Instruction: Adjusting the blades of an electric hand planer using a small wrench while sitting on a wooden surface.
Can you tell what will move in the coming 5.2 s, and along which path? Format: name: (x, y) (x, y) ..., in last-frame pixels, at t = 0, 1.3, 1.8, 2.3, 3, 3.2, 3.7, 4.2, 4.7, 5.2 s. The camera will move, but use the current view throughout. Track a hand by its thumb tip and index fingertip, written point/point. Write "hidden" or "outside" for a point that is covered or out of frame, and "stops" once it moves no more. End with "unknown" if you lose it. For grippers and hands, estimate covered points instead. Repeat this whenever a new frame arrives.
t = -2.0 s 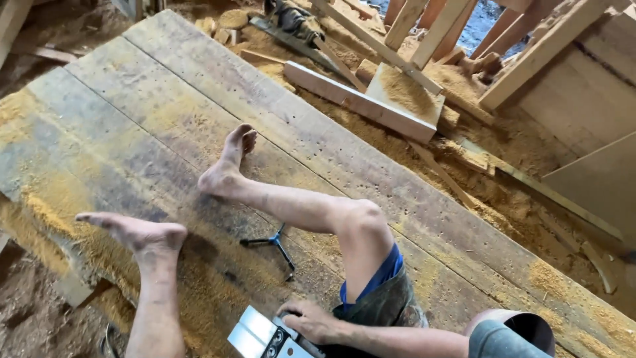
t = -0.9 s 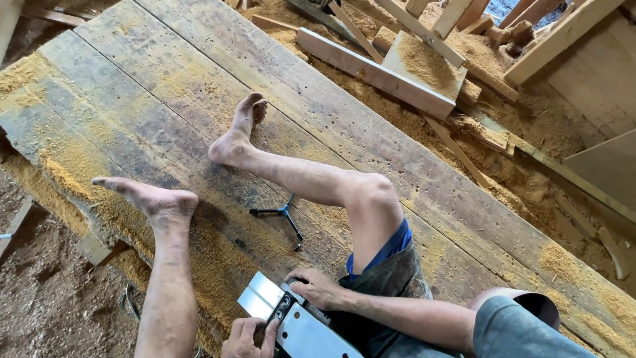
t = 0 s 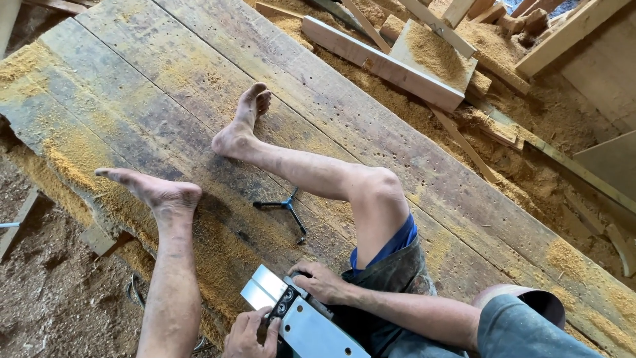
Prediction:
electric hand planer: (303, 323) (306, 321) (303, 320) (309, 330) (313, 327) (316, 327) (317, 304) (317, 313) stops
black three-hole blade clamp plate: (283, 303) (285, 301) (283, 300) (287, 302) (291, 300) (292, 301) (295, 280) (295, 290) stops
left hand: (148, 145)/(111, 173) (161, 147)/(111, 167) (163, 160)/(106, 167) (138, 155)/(106, 175) (132, 176)/(98, 171) (155, 181)/(101, 170) (281, 287)/(270, 285) (291, 300)/(279, 303) (293, 308)/(283, 300) (292, 309)/(287, 304)
right hand: (297, 280)/(289, 275) (298, 278)/(290, 274) (297, 276)/(289, 273) (299, 277)/(291, 272) (302, 276)/(295, 272) (304, 276)/(296, 271) (308, 261)/(300, 256) stops

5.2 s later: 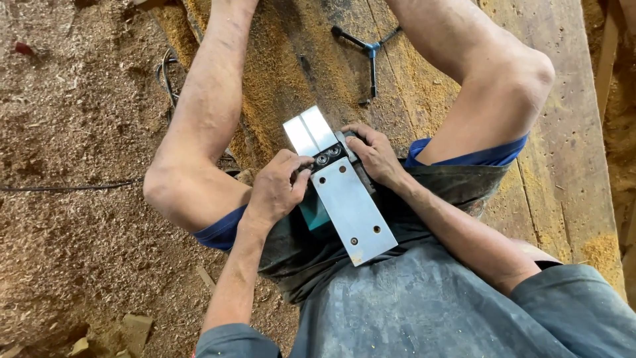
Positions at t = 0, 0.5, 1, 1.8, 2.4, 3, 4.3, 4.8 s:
electric hand planer: (338, 187) (340, 186) (340, 186) (341, 186) (341, 185) (342, 186) (346, 174) (341, 173)
black three-hole blade clamp plate: (325, 157) (327, 157) (327, 156) (325, 87) (322, 59) stops
flat dark planer blade: hidden hidden hidden (324, 157) (326, 156) (330, 158) (314, 32) (314, 32)
left hand: (315, 170)/(311, 164) (315, 168)/(312, 160) (318, 162)/(306, 162) (315, 92)/(307, 77) (313, 169)/(306, 159) (306, 161)/(306, 163) (313, 141)/(289, 131) (301, 137)/(288, 130)

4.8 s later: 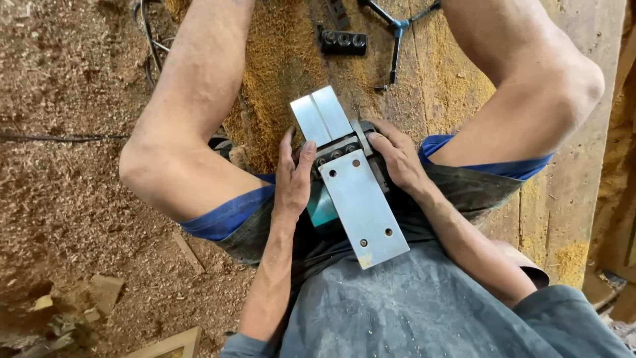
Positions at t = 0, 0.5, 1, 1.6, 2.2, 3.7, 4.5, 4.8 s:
electric hand planer: (348, 181) (350, 180) (351, 180) (335, 188) (315, 202) stops
Y-shaped socket wrench: (399, 26) (399, 26) (398, 70) (392, 128) (309, 119) (304, 107) (300, 115) (306, 112)
left hand: (311, 141)/(292, 127) (321, 159)/(299, 132) (323, 157)/(305, 127) (305, 152)/(280, 117) (306, 148)/(311, 133) (290, 101)/(314, 73) (278, 108)/(272, 91) (282, 114)/(281, 111)
right hand: (368, 134)/(360, 124) (389, 67)/(404, 50) (395, 75)/(397, 60) (392, 123)/(384, 116) (316, 123)/(315, 106) (322, 128)/(334, 124) (320, 122)/(320, 115) (319, 122)/(339, 109)

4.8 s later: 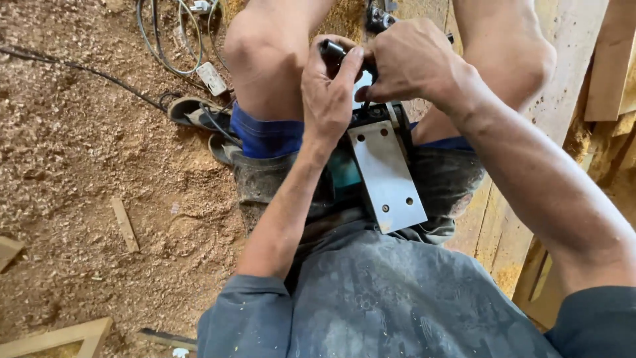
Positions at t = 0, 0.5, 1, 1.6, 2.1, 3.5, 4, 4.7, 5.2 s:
electric hand planer: (376, 152) (376, 152) (376, 152) (380, 146) (375, 147) (378, 143) (394, 139) stops
Y-shaped socket wrench: (371, 62) (357, 79) (367, 76) (362, 70) (359, 67) (355, 68) (349, 74) (357, 63) (399, 71)
left hand: (358, 53)/(354, 51) (356, 86)/(352, 81) (335, 113)/(330, 85) (347, 109)/(353, 95) (338, 124)/(326, 83) (336, 122)/(315, 83) (312, 57)/(293, 29) (369, 72)/(379, 58) (367, 175)/(353, 139)
right hand: (368, 83)/(389, 73) (334, 69)/(352, 56) (360, 81)/(375, 84) (367, 78)/(374, 86) (362, 74)/(370, 80) (358, 87)/(362, 91) (340, 81)/(356, 83) (333, 63)/(346, 54) (387, 80)/(406, 79)

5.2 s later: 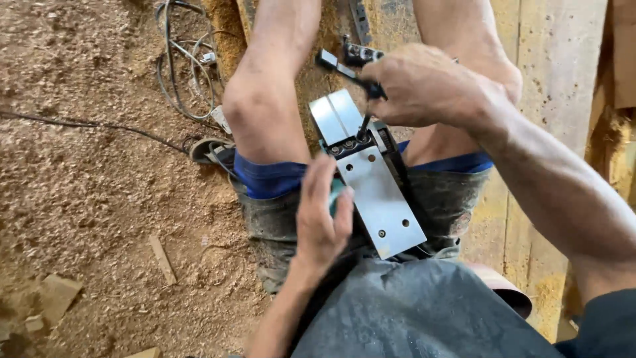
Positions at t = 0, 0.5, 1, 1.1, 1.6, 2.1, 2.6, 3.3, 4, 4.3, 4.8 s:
electric hand planer: (366, 177) (359, 163) (365, 158) (365, 158) (365, 158) (365, 158) (352, 155) (366, 151) (365, 125) (368, 121) (366, 118)
Y-shaped socket wrench: (374, 87) (359, 86) (362, 65) (360, 68) (353, 72) (386, 73) (376, 69) (363, 71) (363, 57) (352, 63) (346, 68)
left hand: (350, 191)/(333, 157) (352, 120)/(352, 97) (327, 46)/(338, 43) (326, 48)/(337, 47) (319, 58)/(329, 52) (373, 115)/(370, 82) (367, 103)/(365, 86) (365, 106)/(357, 97) outside outside outside
right hand: (363, 98)/(381, 95) (358, 98)/(380, 96) (357, 72)/(378, 78) (355, 69)/(375, 78) (343, 67)/(367, 79) (351, 62)/(359, 27) (362, 79)/(360, 32) (387, 59)/(383, 61) (360, 51)/(345, 40) (339, 59)/(338, 61) (348, 70)/(326, 74)

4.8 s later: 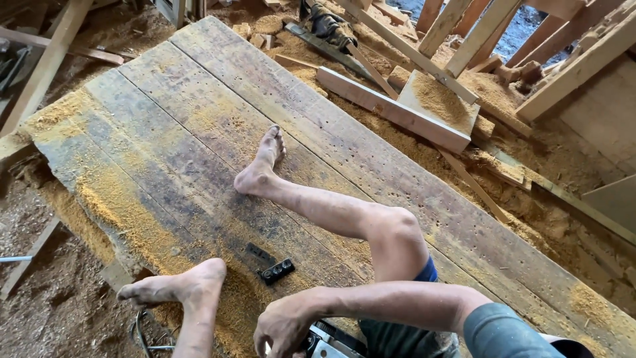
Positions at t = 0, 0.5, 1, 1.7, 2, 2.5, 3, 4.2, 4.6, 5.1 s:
electric hand planer: (326, 349) (323, 356) (320, 356) outside outside outside outside outside outside hidden
Y-shaped socket wrench: (278, 345) (277, 352) (266, 339) (280, 334) (274, 346) (265, 336) (269, 345) (270, 350) (267, 340) (270, 348)
left hand: (122, 294)/(140, 299) (138, 264)/(149, 271) (112, 308)/(119, 312) stops
right hand: outside (267, 352)/(268, 342) (259, 352)/(257, 337) (281, 351)/(279, 356) (252, 342)/(251, 320) (251, 354)/(262, 337) outside/(243, 327) outside/(280, 339) (256, 344)/(253, 339) (265, 340)/(266, 344)

